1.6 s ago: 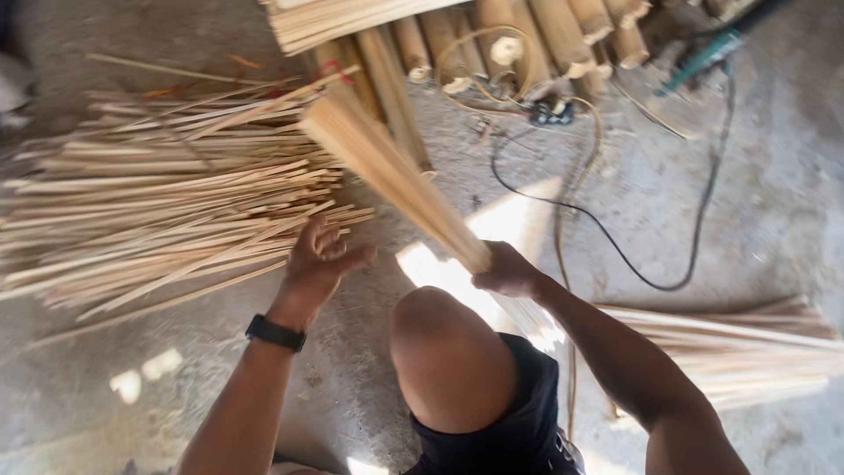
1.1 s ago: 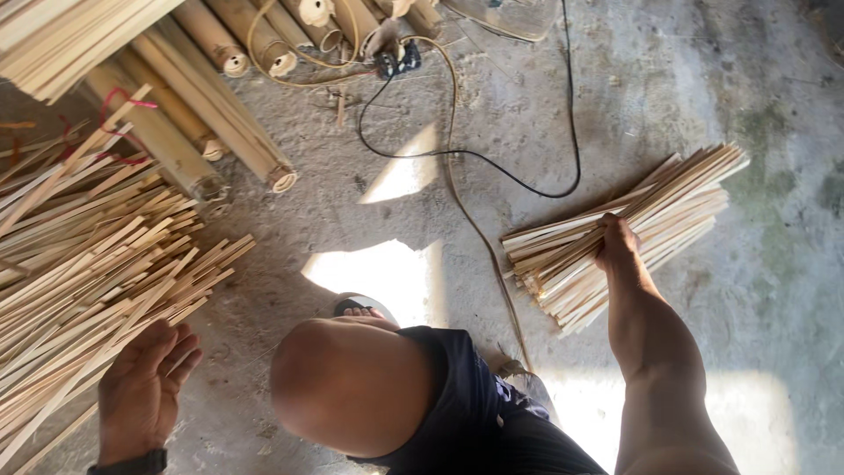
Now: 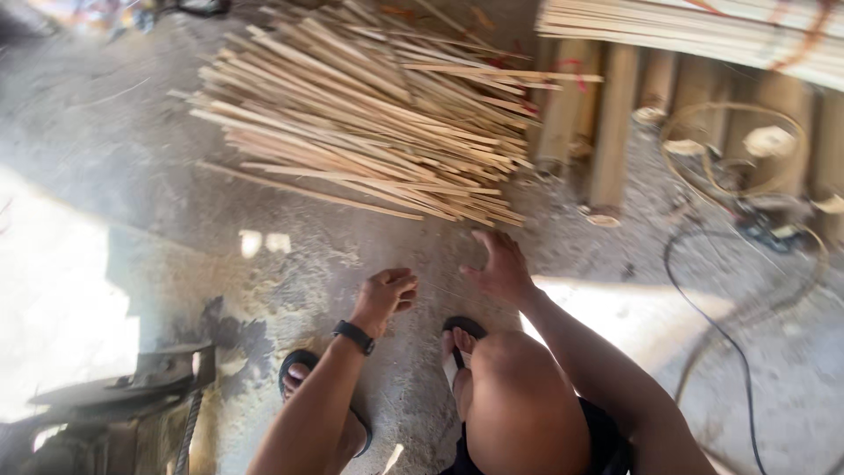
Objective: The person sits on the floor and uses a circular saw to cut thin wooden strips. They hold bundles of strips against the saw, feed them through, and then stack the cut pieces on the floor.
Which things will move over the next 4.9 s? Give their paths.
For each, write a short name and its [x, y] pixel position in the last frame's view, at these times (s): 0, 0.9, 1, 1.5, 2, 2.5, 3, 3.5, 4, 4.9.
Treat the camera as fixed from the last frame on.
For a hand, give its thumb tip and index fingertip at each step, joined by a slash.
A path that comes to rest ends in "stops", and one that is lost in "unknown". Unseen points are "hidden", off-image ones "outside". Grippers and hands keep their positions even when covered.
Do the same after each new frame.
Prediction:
bundle of thin bamboo strips: [356, 165] [361, 161] [355, 167] [355, 186] [344, 173] [367, 122] [308, 162] [287, 204] [289, 215] [282, 250]
left hand: [412, 278]/[412, 273] [398, 261]/[402, 263] [401, 254]/[403, 256] [389, 204]/[390, 218] [385, 199]/[395, 219] [418, 189]/[361, 201] [364, 189]/[375, 181] [340, 226]/[353, 213] [339, 225]/[348, 221] [327, 255]/[330, 242]
right hand: [466, 269]/[478, 233] [437, 208]/[444, 166] [434, 212]/[444, 171] [410, 229]/[441, 182] [409, 226]/[433, 196] [472, 187]/[482, 169] [430, 253]/[438, 214] [357, 227]/[371, 186] [371, 259]/[395, 260] [417, 200]/[430, 202]

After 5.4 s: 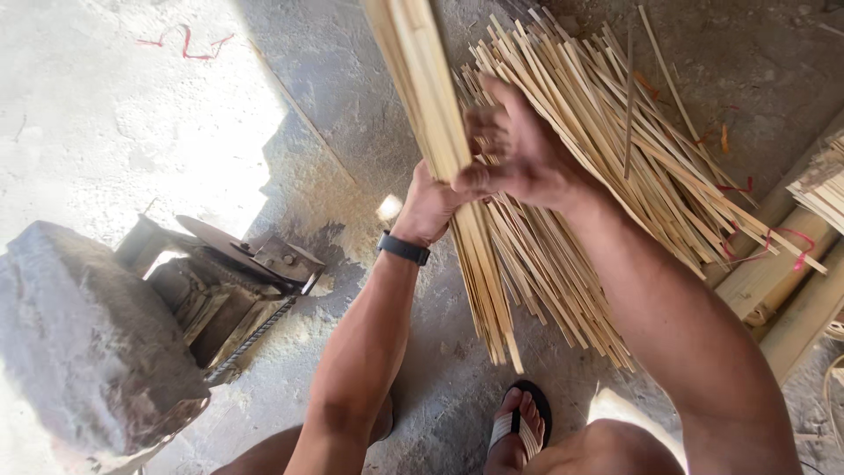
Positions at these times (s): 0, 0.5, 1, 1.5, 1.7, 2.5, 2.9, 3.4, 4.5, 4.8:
bundle of thin bamboo strips: [451, 172] [453, 224] [454, 249] [413, 303] [398, 311] [380, 374] [369, 366] [352, 364] [363, 361] [362, 361]
single bamboo strip: hidden hidden hidden hidden hidden [408, 354] [395, 334] [382, 330] hidden hidden
left hand: [489, 186]/[483, 154] [496, 232]/[460, 159] [496, 271]/[456, 192] [464, 317]/[459, 290] [433, 336]/[431, 305] [328, 313]/[334, 307] [312, 308]/[320, 304] [300, 314]/[307, 301] [307, 309]/[311, 301] [308, 308]/[313, 302]
right hand: [476, 189]/[482, 76] [409, 227]/[428, 132] [414, 281]/[434, 198] [390, 435]/[376, 290] [462, 427]/[460, 304] [375, 335]/[379, 331] [350, 306]/[348, 300] [326, 297]/[333, 298] [356, 306]/[355, 297] [326, 297]/[328, 291]

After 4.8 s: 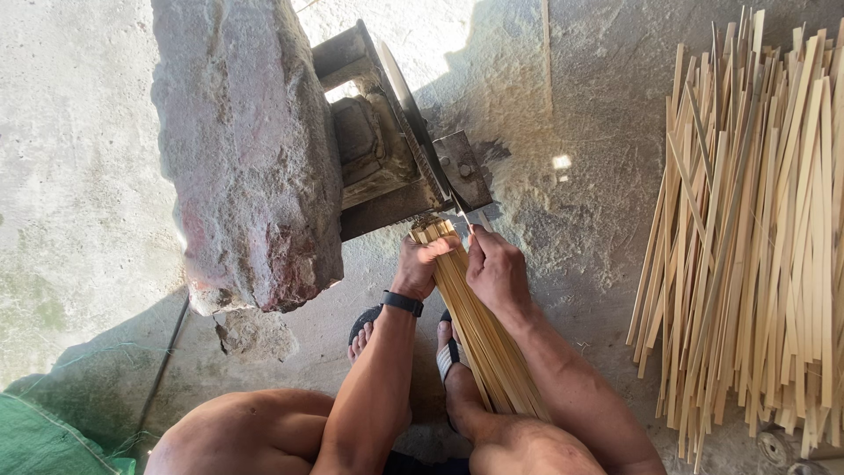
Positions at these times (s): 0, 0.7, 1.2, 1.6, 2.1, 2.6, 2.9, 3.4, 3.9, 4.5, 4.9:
right hand: [473, 239]/[475, 231] [502, 273]/[501, 259] [490, 258]/[487, 256] [500, 282]/[498, 279] [474, 239]/[478, 242] [489, 264]/[491, 257] [471, 239]/[474, 233] [489, 284]/[488, 285] [482, 248]/[485, 244] [492, 276]/[491, 266] [472, 237]/[474, 233]

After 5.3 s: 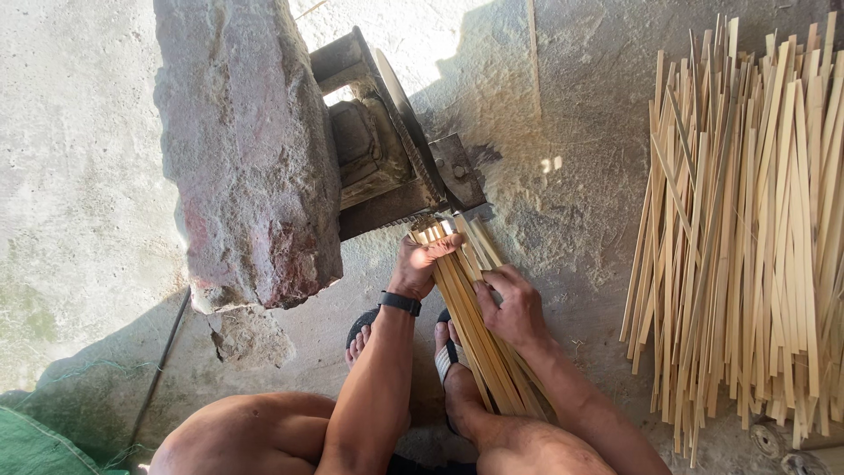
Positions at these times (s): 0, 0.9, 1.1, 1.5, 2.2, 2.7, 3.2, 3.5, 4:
right hand: [478, 283]/[479, 276] [485, 272]/[485, 267] [473, 245]/[474, 241] [484, 276]/[498, 254] [480, 281]/[480, 277] [480, 255]/[483, 248] [489, 277]/[501, 262] [481, 262]/[482, 257] [487, 282]/[499, 265]

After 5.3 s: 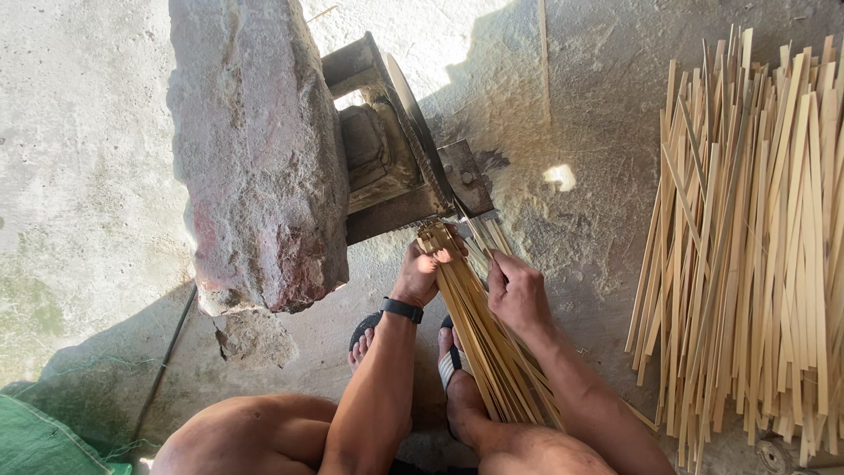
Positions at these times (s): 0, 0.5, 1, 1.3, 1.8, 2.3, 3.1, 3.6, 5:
left hand: [451, 246]/[453, 233] [454, 244]/[454, 235] [459, 249]/[458, 238] [463, 247]/[460, 236] [457, 251]/[456, 236] [461, 247]/[462, 236] [460, 251]/[458, 242] [448, 246]/[454, 232] [465, 256]/[463, 244]
right hand: [493, 264]/[492, 256] [505, 273]/[513, 258] [471, 241]/[473, 241] [490, 289]/[505, 267] [470, 244]/[471, 227] [493, 287]/[488, 287] [491, 257]/[490, 256] [496, 282]/[497, 274] [501, 268]/[505, 260]

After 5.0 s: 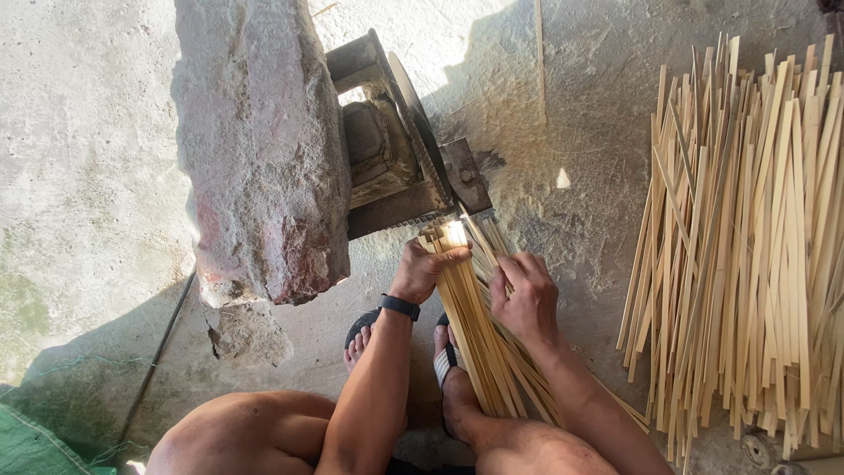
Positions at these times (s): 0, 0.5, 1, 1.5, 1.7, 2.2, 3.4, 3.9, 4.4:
right hand: [498, 265]/[502, 258] [484, 291]/[484, 284] [479, 250]/[482, 253] [507, 285]/[508, 282] [475, 283]/[475, 279] [465, 238]/[467, 231] [473, 284]/[473, 281] [476, 251]/[474, 257] [479, 293]/[484, 278]

